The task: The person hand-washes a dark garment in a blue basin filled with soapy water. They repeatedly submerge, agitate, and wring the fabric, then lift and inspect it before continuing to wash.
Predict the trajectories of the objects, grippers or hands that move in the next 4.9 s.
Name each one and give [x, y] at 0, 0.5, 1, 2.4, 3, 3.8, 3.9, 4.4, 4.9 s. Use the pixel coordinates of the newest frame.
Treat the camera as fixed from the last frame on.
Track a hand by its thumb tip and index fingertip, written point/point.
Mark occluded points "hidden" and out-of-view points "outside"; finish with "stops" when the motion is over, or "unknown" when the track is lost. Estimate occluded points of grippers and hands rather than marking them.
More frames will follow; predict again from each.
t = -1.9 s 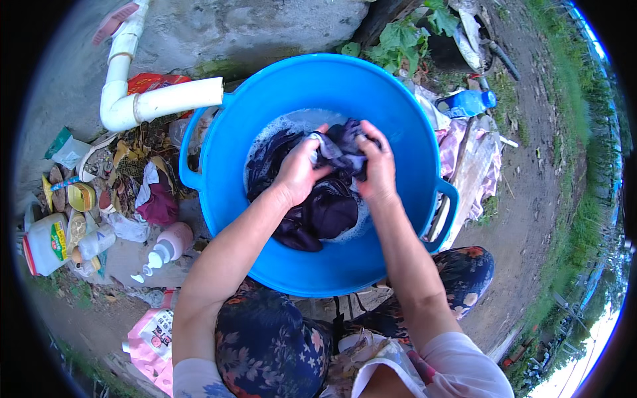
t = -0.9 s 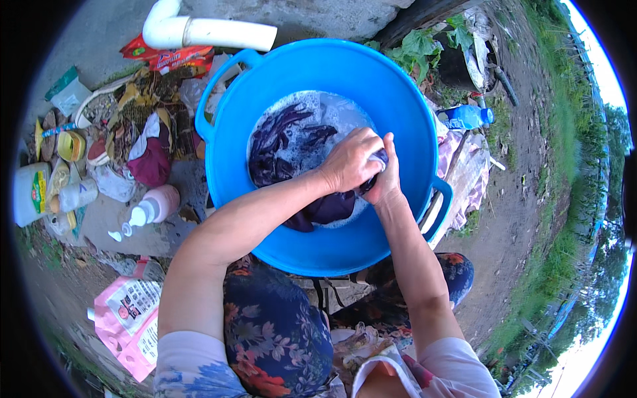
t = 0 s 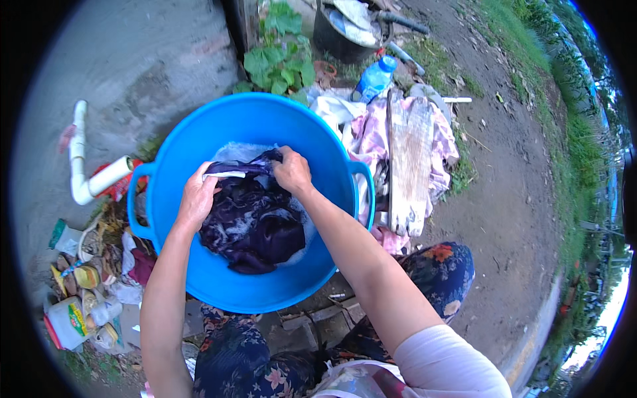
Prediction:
small dark purple garment with lavender lining: [245, 169] [254, 175] [242, 190] [229, 175] [225, 175] [233, 174] [221, 190] [235, 170] [231, 163]
left hand: [217, 171]/[222, 163] [239, 191]/[245, 169] [234, 209]/[222, 192] [214, 177]/[227, 173] [222, 174]/[231, 175] [217, 172]/[239, 176] [202, 170]/[223, 172] [241, 169]/[231, 159] [218, 159]/[235, 161]
right hand: [267, 171]/[266, 161] [258, 177]/[271, 158] [252, 189]/[260, 173] [236, 147]/[250, 149] [215, 174]/[230, 171] [233, 159]/[242, 158] [220, 200]/[224, 195] [242, 138]/[221, 161] [236, 170]/[242, 158]

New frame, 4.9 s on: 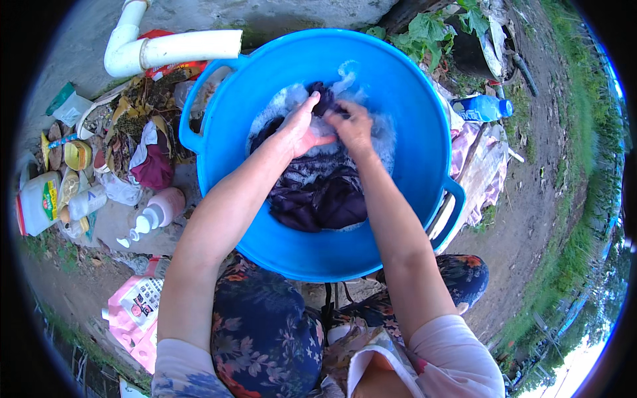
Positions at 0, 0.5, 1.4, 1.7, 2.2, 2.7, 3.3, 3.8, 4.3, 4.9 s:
small dark purple garment with lavender lining: [322, 101] [319, 109] [325, 127] [352, 120] [342, 135] [315, 121] [351, 90] [344, 116] [334, 124] [338, 125]
left hand: [315, 91]/[325, 102] [314, 100]/[321, 104] [313, 105]/[331, 119] [342, 139]/[347, 112] [348, 110]/[348, 115] [308, 95]/[319, 106] [340, 65]/[367, 71] [336, 123]/[322, 122] [330, 122]/[329, 113] [324, 105]/[342, 120]
right hand: [325, 112]/[333, 102] [329, 112]/[339, 110] [331, 104]/[341, 100] [368, 102]/[366, 96] [359, 108]/[331, 109] [312, 135]/[318, 128] [311, 145]/[329, 131] [367, 114]/[374, 112] [344, 104]/[355, 107] [357, 105]/[368, 113]

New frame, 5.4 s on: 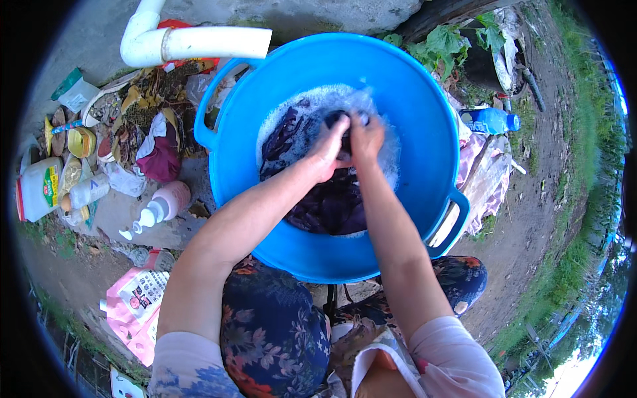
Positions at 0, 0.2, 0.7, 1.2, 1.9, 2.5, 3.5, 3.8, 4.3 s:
small dark purple garment with lavender lining: [344, 129] [320, 128] [322, 130] [325, 121] [381, 131] [347, 113] [323, 122] [333, 123] [345, 133]
left hand: [346, 115]/[344, 123] [306, 109]/[321, 120] [321, 117]/[327, 123] [322, 116]/[327, 120] [385, 172]/[376, 152] [335, 93]/[334, 98] [320, 100]/[329, 111] [330, 115]/[340, 122] [340, 121]/[351, 127]
right hand: [352, 112]/[362, 112] [300, 144]/[312, 137] [305, 139]/[314, 138] [317, 128]/[321, 127] [406, 111]/[365, 112] [358, 132]/[360, 125] [327, 133]/[331, 130] [343, 110]/[354, 116] [366, 110]/[371, 103]

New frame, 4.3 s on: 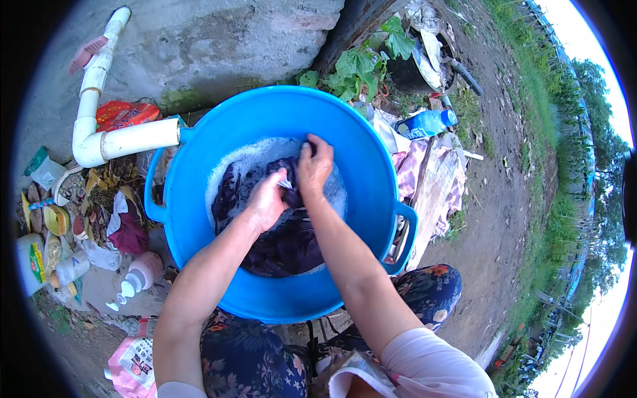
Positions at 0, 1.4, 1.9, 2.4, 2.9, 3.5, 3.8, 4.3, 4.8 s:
small dark purple garment with lavender lining: [288, 177] [279, 169] [288, 163] [297, 173] [334, 165] [254, 146] [289, 158] [277, 189] [267, 184]
left hand: [281, 168]/[292, 170] [277, 171]/[279, 158] [284, 175]/[274, 167] [282, 169]/[274, 169] [310, 194]/[311, 178] [250, 140]/[254, 137] [293, 161]/[288, 147] [263, 169]/[269, 176] [256, 166]/[280, 175]
right hand: [303, 151]/[306, 143] [283, 161]/[290, 158] [310, 166]/[321, 162] [300, 149]/[310, 149] [373, 114]/[373, 124] [302, 167]/[310, 158] [255, 265]/[247, 246] [273, 202]/[277, 188] [266, 194]/[268, 185]

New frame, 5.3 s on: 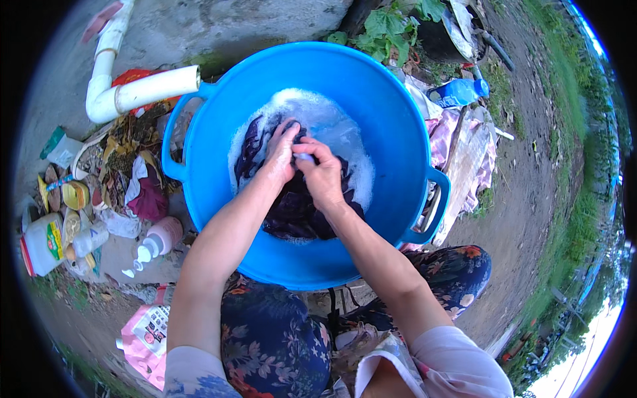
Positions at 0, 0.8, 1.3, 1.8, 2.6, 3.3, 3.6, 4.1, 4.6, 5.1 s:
small dark purple garment with lavender lining: [300, 147] [319, 139] [329, 146] [326, 142] [340, 153] [300, 146] [309, 132] [302, 143] [298, 140] [299, 135]
left hand: [299, 126]/[300, 121] [302, 104]/[319, 114] [317, 131]/[320, 129] [306, 131]/[316, 132] [346, 130]/[341, 135] [301, 124]/[311, 130] [295, 114]/[309, 124] [294, 116]/[310, 125] [293, 118]/[300, 123] [296, 129]/[304, 130]
right hand: [304, 150]/[302, 137] [335, 115]/[331, 121] [337, 116]/[345, 119] [328, 110]/[336, 102] [356, 121]/[325, 128] [292, 146]/[311, 142] [305, 134]/[315, 133] [291, 150]/[301, 146] [290, 154]/[305, 157] [291, 145]/[307, 151]

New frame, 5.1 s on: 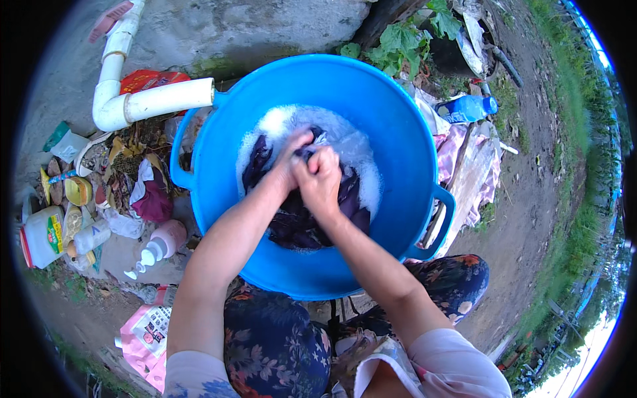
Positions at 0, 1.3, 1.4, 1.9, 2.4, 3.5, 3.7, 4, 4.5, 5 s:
small dark purple garment with lavender lining: [311, 145] [318, 139] [324, 138] [371, 150] [352, 190] [363, 182] [369, 187] [353, 203] [103, 147] [115, 150]
left hand: [308, 138]/[315, 140] [297, 113]/[288, 106] [307, 112]/[300, 102] [341, 119]/[375, 130] [360, 192]/[362, 198] [367, 216]/[363, 169] [351, 199]/[370, 171] [329, 212]/[353, 193] [123, 163]/[95, 148] [132, 159]/[113, 140]
right hand: [302, 155]/[319, 162] [339, 147]/[350, 135] [339, 154]/[352, 135] [381, 114]/[379, 110] [384, 199]/[366, 165] [376, 187]/[379, 171] [378, 200]/[373, 184] [349, 237]/[343, 209] [377, 221]/[374, 199] [359, 191]/[365, 170]

